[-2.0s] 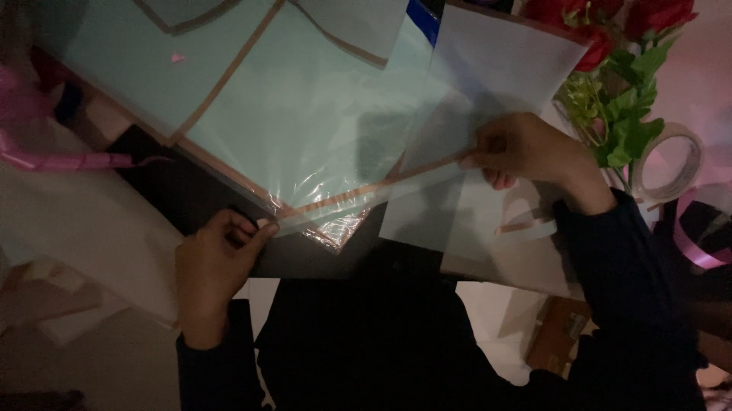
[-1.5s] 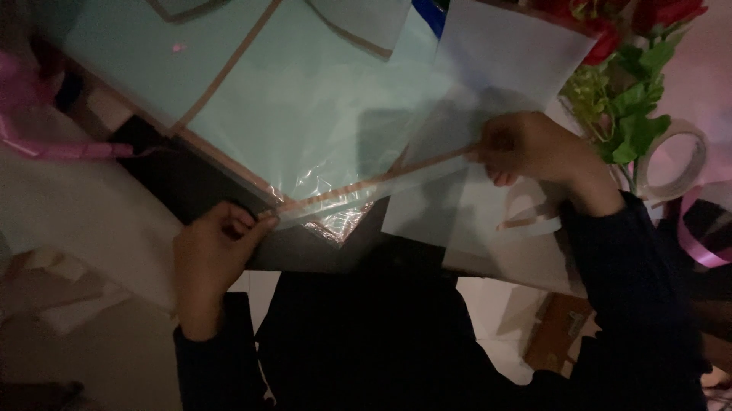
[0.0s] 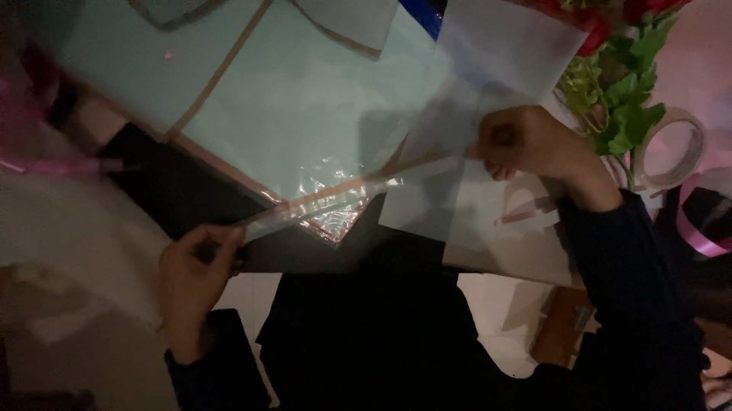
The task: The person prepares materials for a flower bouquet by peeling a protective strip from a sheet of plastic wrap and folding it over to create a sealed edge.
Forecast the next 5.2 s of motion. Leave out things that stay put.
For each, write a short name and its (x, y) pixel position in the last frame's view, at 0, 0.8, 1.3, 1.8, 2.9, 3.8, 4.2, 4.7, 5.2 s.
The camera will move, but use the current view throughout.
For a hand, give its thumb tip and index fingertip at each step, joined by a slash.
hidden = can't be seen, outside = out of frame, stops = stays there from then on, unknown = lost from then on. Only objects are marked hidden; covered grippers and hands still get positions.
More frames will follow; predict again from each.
narrow gold-edged wrapping strip with tape: (357, 194) (359, 193) (424, 169) (527, 196) (535, 216) outside (327, 195) (324, 149) (302, 155)
small rectangular mint wrapping sheet: (480, 108) (480, 108) (480, 108) (480, 108) (431, 145) (433, 225) (340, 197) stops
left hand: (243, 229)/(240, 238) (243, 236)/(243, 239) (252, 229)/(256, 232) (474, 280)/(475, 243) (527, 123)/(526, 101) (356, 390)/(334, 355) (252, 128)/(256, 136) (213, 48)/(225, 49) (171, 37)/(179, 62)
right hand: (474, 153)/(483, 163) (472, 143)/(470, 146) (562, 143)/(556, 157) (686, 166)/(657, 174) (489, 131)/(507, 129) (363, 153)/(340, 147) (442, 110)/(372, 140) (404, 210)/(390, 172) (387, 240)/(370, 211)

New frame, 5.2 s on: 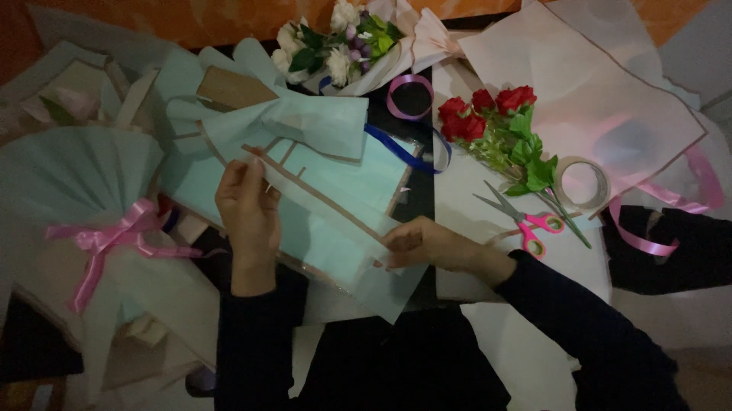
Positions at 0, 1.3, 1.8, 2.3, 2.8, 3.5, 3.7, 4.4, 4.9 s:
narrow gold-edged wrapping strip with tape: (318, 207) (331, 208) (338, 206) (351, 211) (345, 213) (345, 241) (358, 249) (323, 232) (320, 226)
small rectangular mint wrapping sheet: (341, 240) (341, 240) (341, 240) (341, 240) (341, 240) (341, 240) (354, 285) (343, 268) (350, 258)
left hand: (255, 155)/(258, 164) (241, 151)/(246, 150) (251, 164)/(256, 166) (276, 172)/(280, 171) (272, 177)/(278, 176) (268, 215)/(271, 220) (301, 215)/(305, 220) (240, 225)/(245, 222) (215, 235)/(222, 231)
right hand: (381, 263)/(368, 247) (416, 249)/(414, 237) (422, 247)/(420, 238) (424, 251)/(426, 246) (408, 250)/(418, 247) (418, 256)/(421, 250) (415, 314)/(409, 296) (406, 246)/(404, 229) (416, 224)/(417, 217)

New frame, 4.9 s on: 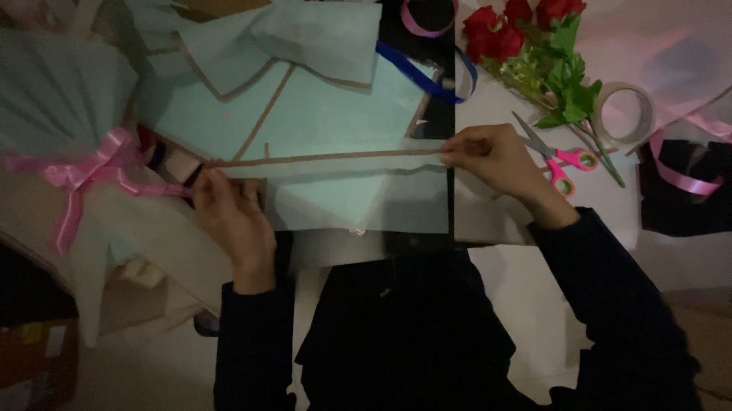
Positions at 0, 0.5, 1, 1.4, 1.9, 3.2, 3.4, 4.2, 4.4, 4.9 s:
narrow gold-edged wrapping strip with tape: (329, 162) (346, 137) (354, 145) (356, 150) (358, 153) (356, 153) (359, 147) stops
left hand: (208, 171)/(216, 168) (213, 142)/(215, 151) (257, 145)/(256, 150) (259, 151)/(257, 154) (267, 155)/(265, 155) (267, 154)/(265, 153) (267, 150)/(266, 150) stops
right hand: (439, 160)/(440, 152) (471, 128)/(471, 119) (446, 141)/(448, 141) (447, 148)/(451, 149) (454, 160)/(457, 156) (452, 159)/(454, 160) (450, 153)/(454, 155) (446, 148)/(454, 149) (444, 149)/(454, 149) (448, 157)/(452, 155)

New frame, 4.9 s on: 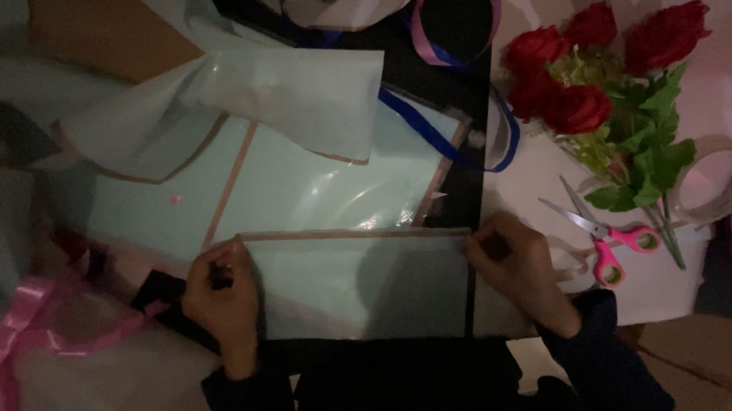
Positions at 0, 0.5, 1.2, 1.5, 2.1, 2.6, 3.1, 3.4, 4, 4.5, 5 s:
narrow gold-edged wrapping strip with tape: (356, 237) (354, 236) (354, 235) (355, 236) (352, 232) (347, 243) (348, 232) (351, 233) (339, 242) (333, 228) (330, 230)
small rectangular mint wrapping sheet: (361, 287) (361, 287) (361, 287) (361, 287) (357, 287) (354, 287) (351, 280) (352, 280) (351, 287) (343, 275) (341, 275)
left hand: (237, 245)/(234, 245) (236, 245)/(233, 245) (239, 238)/(232, 252) (237, 242)/(213, 257) (201, 262)/(193, 262) (344, 283)/(318, 241) (346, 281)/(309, 233) (325, 273)/(277, 232) (366, 300)/(317, 257) (380, 282)/(334, 229) (350, 275)/(294, 229)
right hand: (469, 245)/(475, 244) (470, 241)/(477, 243) (455, 234)/(474, 242) (461, 235)/(482, 234) (464, 237)/(474, 235) (436, 290)/(422, 258) (430, 281)/(428, 238) (439, 278)/(444, 231) (424, 286)/(436, 234) (359, 277)/(350, 234) (360, 288)/(354, 240)

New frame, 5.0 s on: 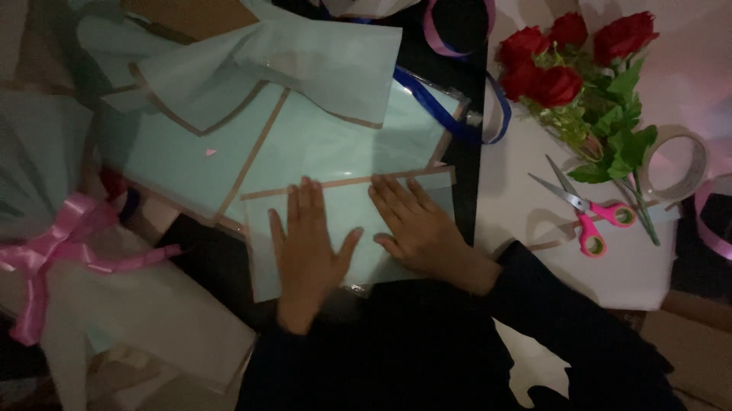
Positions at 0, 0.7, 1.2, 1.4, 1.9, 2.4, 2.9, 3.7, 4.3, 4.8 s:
narrow gold-edged wrapping strip with tape: (348, 184) (348, 185) (350, 186) (347, 185) (358, 185) (358, 189) (350, 176) (398, 200) (438, 238) (423, 219)
small rectangular mint wrapping sheet: (352, 234) (355, 233) (354, 234) (353, 233) (362, 235) (364, 241) (350, 231) (404, 248) (433, 231) (413, 265)
left hand: (361, 230)/(315, 183) (332, 234)/(306, 193) (330, 235)/(302, 197) (328, 233)/(288, 194) (325, 233)/(271, 194) (282, 248)/(252, 221) (312, 251)/(283, 218) (334, 184)/(338, 177) (264, 216)/(277, 217) (265, 252)/(245, 240)
right hand: (371, 238)/(369, 191) (371, 238)/(369, 191) (374, 237)/(370, 191) (384, 235)/(389, 184) (417, 226)/(432, 176) (440, 191)/(431, 172) (415, 200)/(416, 186) (455, 234)/(448, 210) (573, 257)/(584, 259) (580, 211)/(597, 214)

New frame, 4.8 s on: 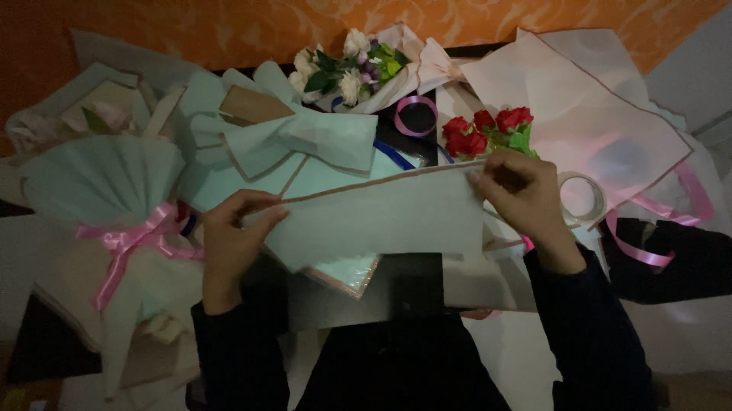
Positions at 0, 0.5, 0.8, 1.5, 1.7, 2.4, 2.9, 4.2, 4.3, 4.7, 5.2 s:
narrow gold-edged wrapping strip with tape: (381, 183) (369, 177) (368, 167) (362, 164) (362, 166) (362, 196) (342, 203) (318, 238) stops
small rectangular mint wrapping sheet: (380, 220) (373, 230) (371, 209) (365, 199) (365, 200) (364, 168) (352, 161) (362, 231) stops
left hand: (288, 208)/(277, 201) (286, 200)/(279, 196) (289, 182)/(284, 177) (286, 180)/(278, 174) (284, 183)/(277, 177) (270, 192)/(267, 182) (269, 189)/(271, 172) (356, 290)/(353, 284) (356, 291)/(354, 283) (353, 304)/(358, 293) (349, 311)/(349, 302)
right hand: (470, 175)/(479, 175) (457, 162)/(458, 167) (445, 159)/(447, 167) (439, 156)/(444, 164) (438, 158)/(441, 166) (450, 184)/(449, 186) (422, 200)/(419, 203) (386, 302)/(387, 302) (385, 304)/(385, 304) (377, 309)/(376, 307) (388, 307)/(372, 299)

